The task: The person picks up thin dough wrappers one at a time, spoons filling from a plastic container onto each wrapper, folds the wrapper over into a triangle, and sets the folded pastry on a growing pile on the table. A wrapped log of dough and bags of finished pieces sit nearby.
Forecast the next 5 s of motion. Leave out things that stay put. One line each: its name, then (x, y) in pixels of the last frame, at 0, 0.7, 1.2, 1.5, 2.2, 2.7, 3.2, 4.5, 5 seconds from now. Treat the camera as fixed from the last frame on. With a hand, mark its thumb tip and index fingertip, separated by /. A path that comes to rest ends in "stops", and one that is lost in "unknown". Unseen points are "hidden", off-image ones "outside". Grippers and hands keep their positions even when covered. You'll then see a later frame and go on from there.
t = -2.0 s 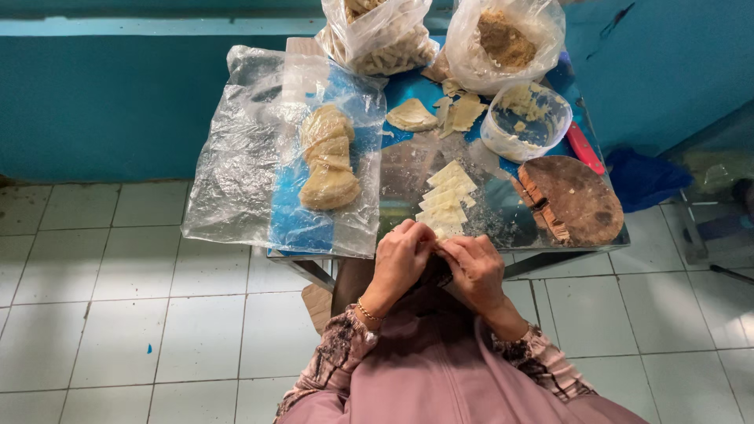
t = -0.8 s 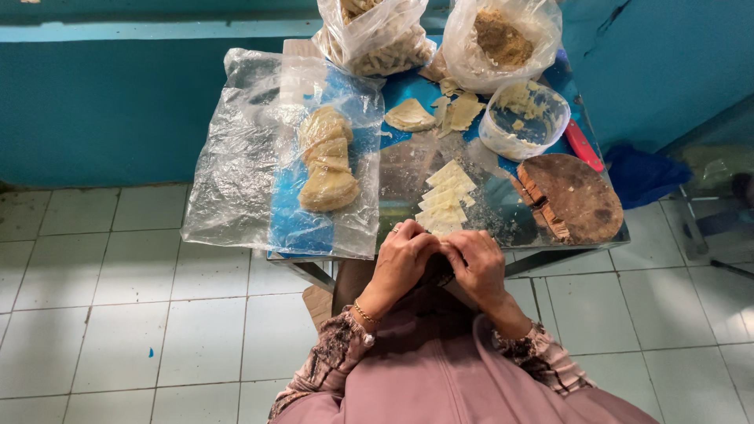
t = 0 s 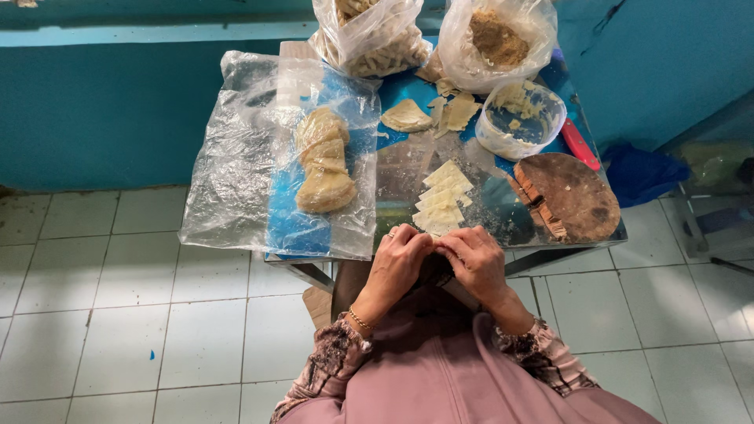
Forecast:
thin dough wrapper: (435, 239) (432, 240) (431, 236) (436, 242) (435, 238) (440, 120) hidden hidden hidden
left hand: (431, 248)/(429, 244) (425, 239)/(424, 235) (428, 245)/(426, 233) (427, 243)/(426, 240) (426, 240)/(426, 231) (437, 245)/(439, 240) (429, 245)/(431, 228) stops
right hand: (439, 248)/(441, 240) (441, 244)/(443, 236) (445, 241)/(444, 232) (440, 251)/(444, 238) (443, 244)/(445, 232) (454, 122)/(459, 116) (425, 94)/(419, 75) (520, 144)/(525, 134) (465, 184)/(467, 177)

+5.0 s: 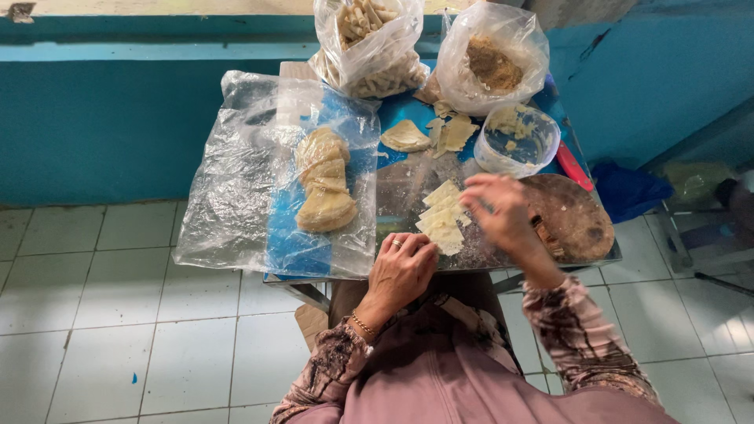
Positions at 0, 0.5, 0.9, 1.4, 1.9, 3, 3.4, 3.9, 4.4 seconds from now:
small pale plastic spoon: hidden hidden hidden (478, 82) (494, 73) (461, 231) (461, 233) (493, 157) (497, 83)
left hand: (434, 258)/(433, 248) (435, 257)/(432, 248) (434, 259)/(433, 249) (434, 262)/(435, 251) (437, 263)/(434, 251) (426, 249)/(432, 235) (429, 254)/(437, 238) (420, 251)/(418, 242) (423, 246)/(416, 241)
right hand: (464, 204)/(466, 196) (483, 236)/(458, 225) (476, 250)/(451, 239) (477, 88)/(478, 80) (506, 64)/(508, 66) (469, 231)/(469, 225) (473, 238)/(467, 224) (515, 159)/(511, 156) (500, 88)/(503, 73)

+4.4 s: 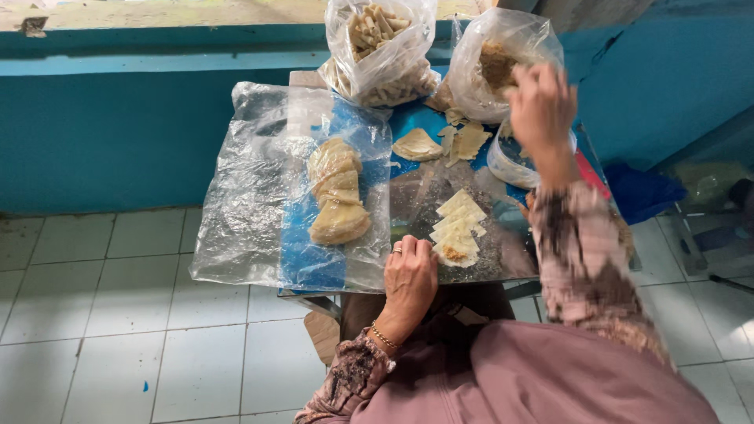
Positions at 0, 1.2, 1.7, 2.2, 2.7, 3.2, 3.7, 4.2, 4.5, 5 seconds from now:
thin dough wrapper: (456, 251) (453, 255) (449, 245) (448, 245) (448, 239) (450, 236) (451, 230) (450, 227) (451, 217) (421, 25)
left hand: (437, 256)/(429, 252) (442, 264)/(445, 253) (441, 246)/(442, 243) (442, 243)/(439, 240) (439, 237)/(438, 239) (443, 233)/(442, 236) (443, 232)/(443, 228) (446, 230)/(443, 228) (444, 227)/(440, 216) (449, 235)/(443, 235)
right hand: (513, 95)/(516, 81) (458, 266)/(462, 250) (451, 251)/(452, 242) (452, 253)/(452, 245) (454, 247)/(456, 240) (455, 245)/(458, 238) (459, 241)/(458, 233) (462, 238)/(458, 226) (455, 227)/(458, 219) (427, 19)/(430, 17)

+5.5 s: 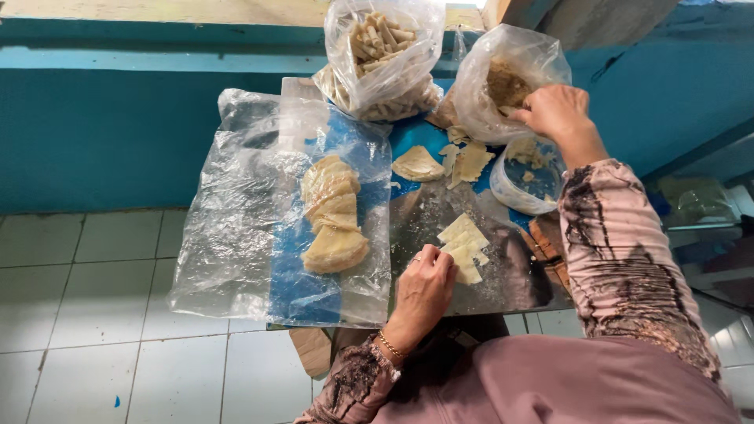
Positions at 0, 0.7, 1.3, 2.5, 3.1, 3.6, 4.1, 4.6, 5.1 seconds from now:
thin dough wrapper: (465, 267) (465, 267) (465, 267) (465, 267) (465, 267) (461, 268) (459, 272) (454, 267) (455, 281)
small pale plastic spoon: (514, 112) (533, 96) (470, 254) (508, 105) (528, 117) stops
left hand: (456, 267)/(447, 266) (455, 265)/(445, 266) (443, 257)/(448, 250) (446, 270)/(446, 262) (436, 260)/(428, 257) (444, 270)/(443, 257) (439, 275)/(447, 262) (437, 265)/(443, 257) (445, 278)/(444, 279)
right hand: (513, 117)/(528, 111) (550, 96)/(550, 97) (487, 249)/(488, 246) (525, 97)/(525, 94) (467, 273)/(475, 269) (467, 267)/(474, 264) (463, 266)/(471, 258) (457, 273)/(455, 260) (456, 281)/(456, 275)

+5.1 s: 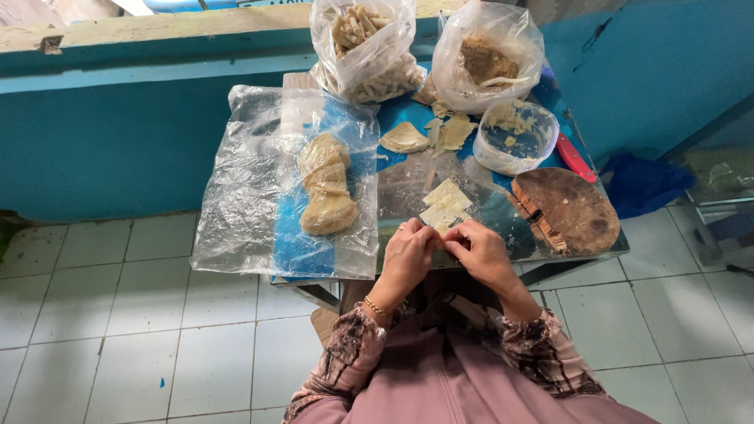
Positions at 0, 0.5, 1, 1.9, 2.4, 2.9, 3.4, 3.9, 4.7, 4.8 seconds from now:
thin dough wrapper: (442, 239) (438, 238) (442, 239) (443, 244) (446, 248) (446, 248) (446, 246) (442, 242) (420, 89) (410, 30)
right hand: (447, 244)/(448, 239) (445, 244)/(444, 236) (444, 246)/(447, 241) (446, 252)/(447, 246) (529, 162)/(530, 152) (510, 201)/(490, 193) (466, 246)/(448, 236) (446, 243)/(446, 237) (452, 108)/(433, 104) (427, 57)/(412, 43)

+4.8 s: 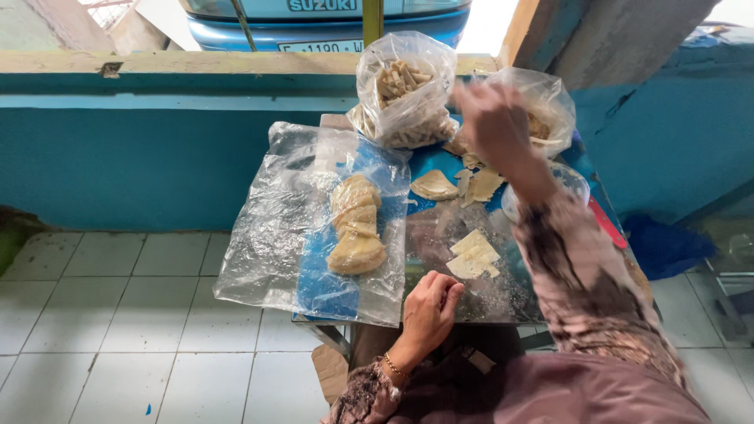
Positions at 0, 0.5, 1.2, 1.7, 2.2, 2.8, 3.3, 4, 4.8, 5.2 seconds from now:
torn dough wrapper scrap: (483, 185) (483, 185) (483, 185) (482, 180) (483, 210) (478, 267) (478, 185) (488, 200) stops
torn dough wrapper scrap: hidden hidden hidden hidden (488, 184) (488, 184) (486, 181) (483, 176) (480, 175) (508, 178)
left hand: (460, 285)/(453, 288) (461, 285)/(455, 285) (452, 257)/(446, 254) (451, 270)/(446, 259) (456, 253)/(455, 244) (470, 270)/(468, 268) (460, 282)/(457, 273) (463, 286)/(463, 280) stops
right hand: (464, 113)/(452, 99) (471, 191)/(467, 173) (481, 262)/(489, 254) (462, 187)/(466, 183) (500, 213)/(495, 210) (484, 272)/(486, 263) (486, 171)/(480, 172) (485, 151)/(482, 144) (493, 164)/(489, 155) (497, 167)/(500, 160)

